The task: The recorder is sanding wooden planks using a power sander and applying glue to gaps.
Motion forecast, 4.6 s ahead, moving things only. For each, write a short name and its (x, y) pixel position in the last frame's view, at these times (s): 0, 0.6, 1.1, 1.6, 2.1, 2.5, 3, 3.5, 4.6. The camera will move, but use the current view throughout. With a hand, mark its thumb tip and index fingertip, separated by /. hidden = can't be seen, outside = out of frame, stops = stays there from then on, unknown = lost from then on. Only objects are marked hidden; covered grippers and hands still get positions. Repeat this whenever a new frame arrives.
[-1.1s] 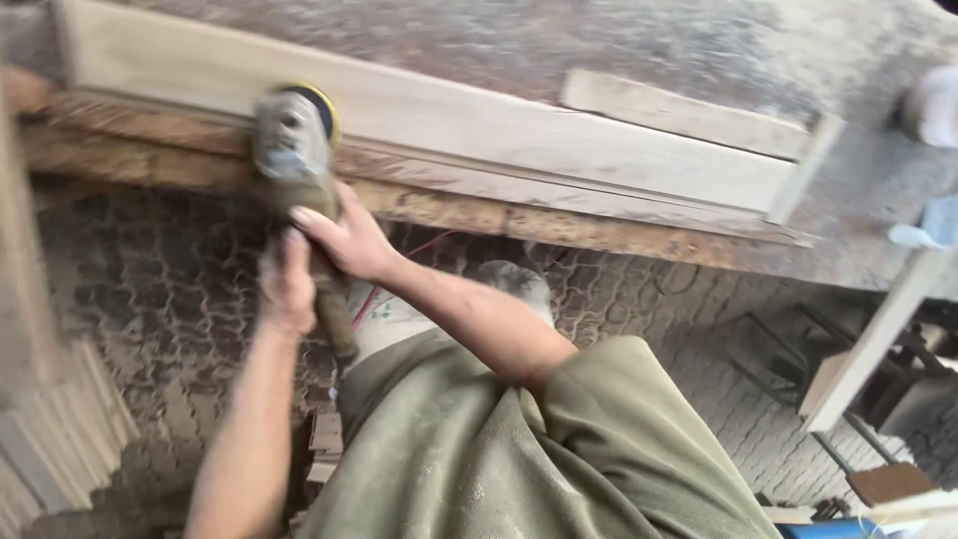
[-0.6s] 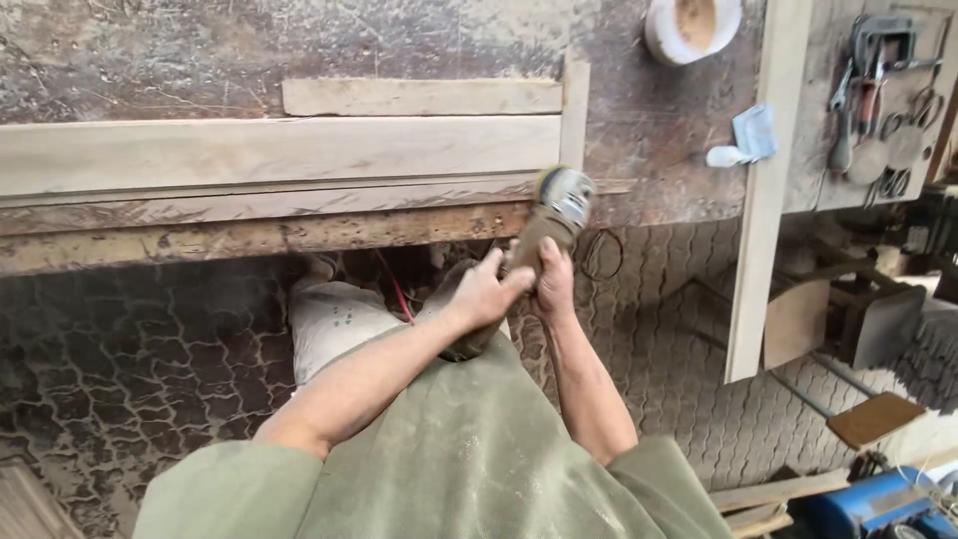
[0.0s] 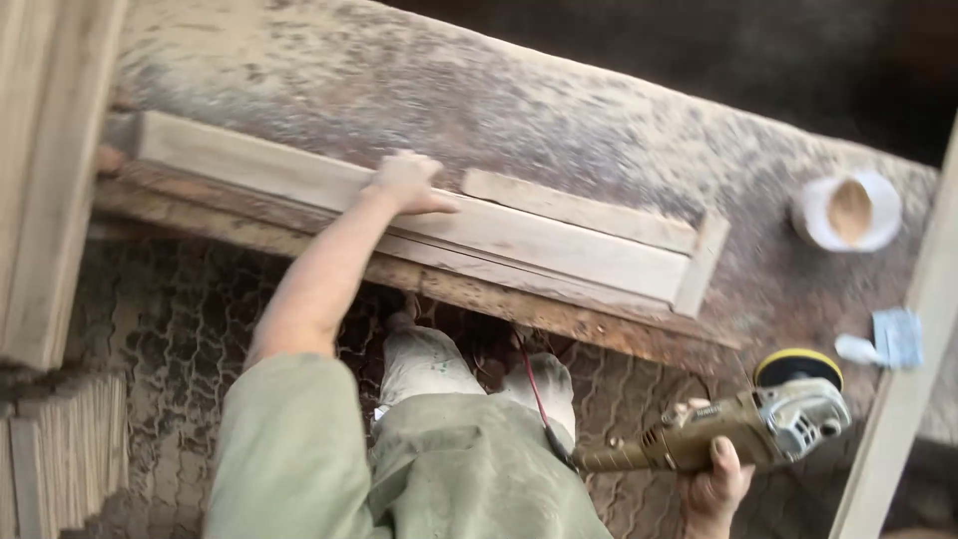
power sander with yellow disc: (726, 431) (504, 336) (412, 293) (452, 319) (455, 260) (431, 305) (471, 381) outside (426, 498)
pale wooden plank: (407, 207) (279, 256) (84, 87) (64, 66) (64, 66) (64, 66) (64, 66) hidden hidden
pale wooden plank: (916, 352) (916, 352) (916, 352) (916, 352) (916, 352) (916, 352) outside outside (469, 202)
left hand: (457, 210)/(432, 179) (265, 223)/(250, 231) (108, 87)/(69, 80) (200, 145)/(178, 126) (462, 293)/(468, 250) (454, 319)/(448, 288) (487, 402)/(484, 390) outside/(443, 527) (454, 485)/(413, 481)
right hand: (719, 446)/(725, 402) (492, 348)/(518, 310) (392, 300)/(431, 268) (425, 323)/(448, 308) (457, 334)/(481, 283) (829, 439)/(888, 452) (877, 451)/(874, 427) (849, 404)/(917, 363) (497, 219)/(500, 201)

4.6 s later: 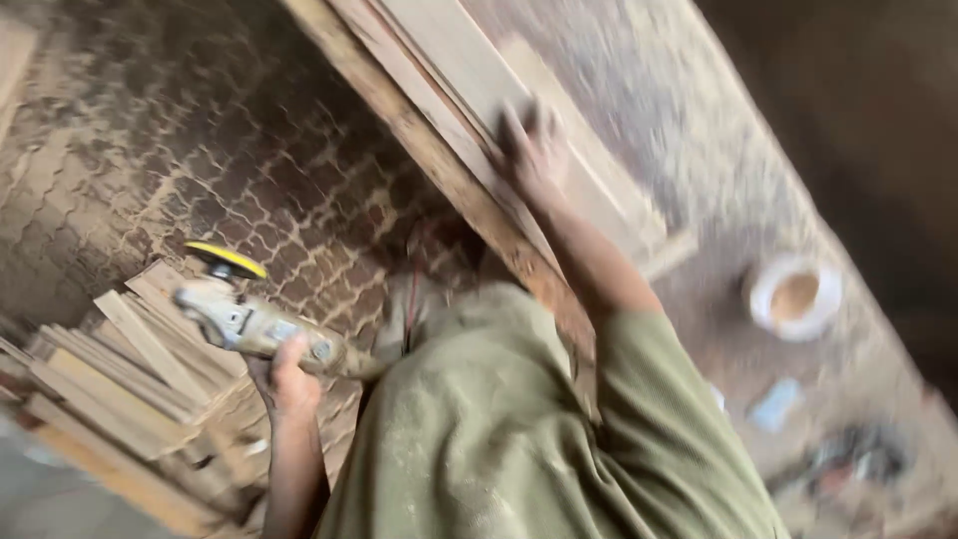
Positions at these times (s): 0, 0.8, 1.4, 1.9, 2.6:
power sander with yellow disc: (272, 331) (291, 105) (432, 208) (389, 95) (354, 15)
pale wooden plank: (486, 90) (442, 70) stops
left hand: (306, 336)/(269, 311) (320, 156)/(296, 94) (347, 253)/(360, 199) (342, 158)/(356, 138) (305, 104)/(286, 86)
right hand: (500, 123)/(515, 109) (418, 203)/(443, 176) (400, 194)/(431, 195) (371, 77)/(381, 78) (494, 250)/(493, 256)

